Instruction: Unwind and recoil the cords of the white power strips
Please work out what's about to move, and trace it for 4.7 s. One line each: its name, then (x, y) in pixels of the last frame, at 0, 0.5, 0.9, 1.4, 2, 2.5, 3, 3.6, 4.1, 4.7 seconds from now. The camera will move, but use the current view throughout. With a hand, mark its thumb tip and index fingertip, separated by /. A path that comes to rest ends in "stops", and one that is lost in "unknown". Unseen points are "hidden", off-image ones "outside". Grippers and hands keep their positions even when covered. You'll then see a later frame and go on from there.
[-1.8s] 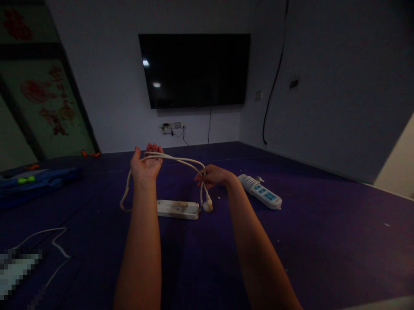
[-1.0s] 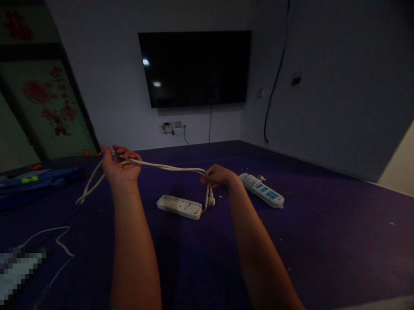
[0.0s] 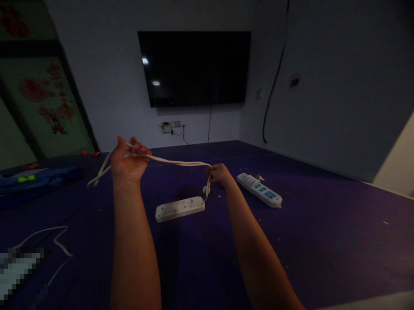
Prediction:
off-white power strip with cord: (180, 208) (183, 209) (189, 207) (196, 195) (194, 193) (195, 200) (190, 208) (188, 210) stops
right hand: (207, 174)/(205, 174) (205, 173)/(206, 175) (211, 171)/(209, 170) (206, 163)/(202, 161) (201, 157)/(198, 156) (198, 163)/(196, 162) (192, 169)/(196, 158) (194, 174)/(198, 161) (200, 174)/(199, 182) (203, 176)/(205, 181)

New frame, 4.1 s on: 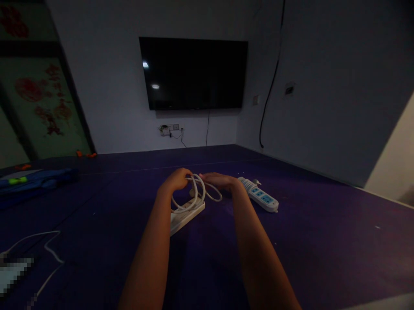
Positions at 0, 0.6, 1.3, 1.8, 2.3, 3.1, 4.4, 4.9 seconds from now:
off-white power strip with cord: (185, 214) (182, 215) (180, 216) (181, 214) (182, 214) (174, 215) (173, 229) (173, 228)
left hand: (188, 182)/(195, 183) (192, 184)/(195, 182) (193, 184)/(193, 182) (195, 185)/(194, 182) (199, 179)/(196, 182) (187, 173)/(188, 178) unknown
right hand: (197, 177)/(197, 186) (201, 179)/(202, 184) (201, 173)/(203, 180) (195, 174)/(203, 181) (192, 170)/(201, 178) (200, 176)/(201, 153) (199, 164)/(194, 169) (197, 162)/(200, 169)

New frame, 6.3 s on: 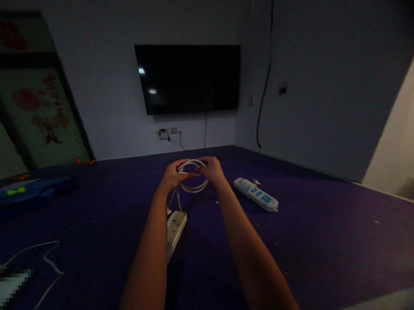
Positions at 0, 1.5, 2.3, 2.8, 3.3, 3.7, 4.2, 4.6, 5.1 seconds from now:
off-white power strip with cord: (174, 232) (181, 233) (183, 231) (185, 230) (167, 245) (175, 236) (204, 235) (179, 250) (175, 224)
left hand: (197, 176)/(191, 161) (202, 171)/(191, 156) (201, 178)/(195, 164) (200, 179)/(194, 165) (180, 224)/(172, 204) (180, 245)/(176, 232) (179, 239)/(173, 213) (172, 250)/(166, 226) (174, 242)/(168, 227)
right hand: (195, 170)/(192, 163) (196, 163)/(198, 163) (219, 146)/(219, 150) (235, 140)/(233, 144) (211, 182)/(214, 185) (201, 204)/(204, 201) (171, 244)/(173, 245) (195, 249)/(189, 231) (189, 221)/(188, 216)

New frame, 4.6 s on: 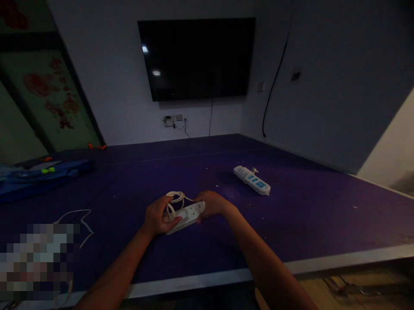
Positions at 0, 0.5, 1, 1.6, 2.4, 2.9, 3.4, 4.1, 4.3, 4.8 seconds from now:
off-white power strip with cord: (185, 216) (182, 199) (142, 187) (129, 184) stops
white power strip with blue sockets: (252, 180) (252, 180) (252, 180) (252, 180) (248, 177) (231, 169) (201, 200) (191, 200) (191, 200) (188, 202)
left hand: (179, 218)/(174, 201) (180, 214)/(176, 203) (147, 191)/(141, 183) (131, 189)/(125, 180) (199, 204)/(202, 202) (191, 197)/(193, 195) (191, 196)/(199, 196) (191, 205)/(185, 195) (192, 206)/(186, 194) (188, 197)/(191, 197)
right hand: (197, 219)/(192, 206) (192, 200)/(192, 195) (192, 196)/(193, 195) (201, 187)/(200, 190) (242, 183)/(249, 169) (231, 166)/(231, 164) unknown

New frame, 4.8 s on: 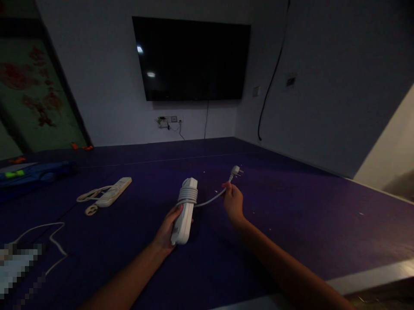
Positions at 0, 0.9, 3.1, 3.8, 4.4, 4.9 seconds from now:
white power strip with blue sockets: (185, 212) (183, 214) (182, 221) (179, 222) (184, 222) (188, 224)
left hand: (185, 206)/(188, 206) (179, 206)/(193, 207) (182, 206)/(192, 210) (174, 204)/(195, 206) (186, 211)/(190, 206) (189, 222)/(194, 215)
right hand: (228, 182)/(221, 188) (223, 183)/(224, 192) (211, 189)/(205, 192) (214, 192)/(218, 175) (220, 192)/(219, 173) (224, 191)/(223, 173)

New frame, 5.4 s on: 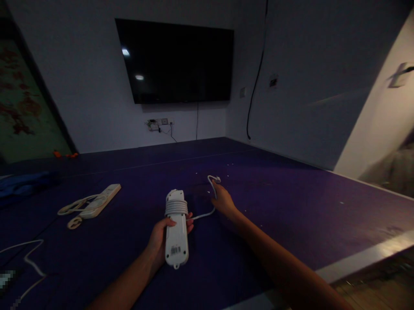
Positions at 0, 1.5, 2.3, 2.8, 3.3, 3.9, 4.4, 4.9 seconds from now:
left hand: (178, 225)/(185, 213) (179, 220)/(187, 216) (179, 213)/(187, 214) (179, 216)/(185, 214) (175, 210)/(185, 209) stops
right hand: (214, 198)/(209, 181) (185, 206)/(186, 220) (198, 192)/(193, 198) (208, 185)/(204, 189) (207, 196)/(210, 186) (191, 201)/(197, 212) (183, 207)/(182, 217) (193, 198)/(188, 198)

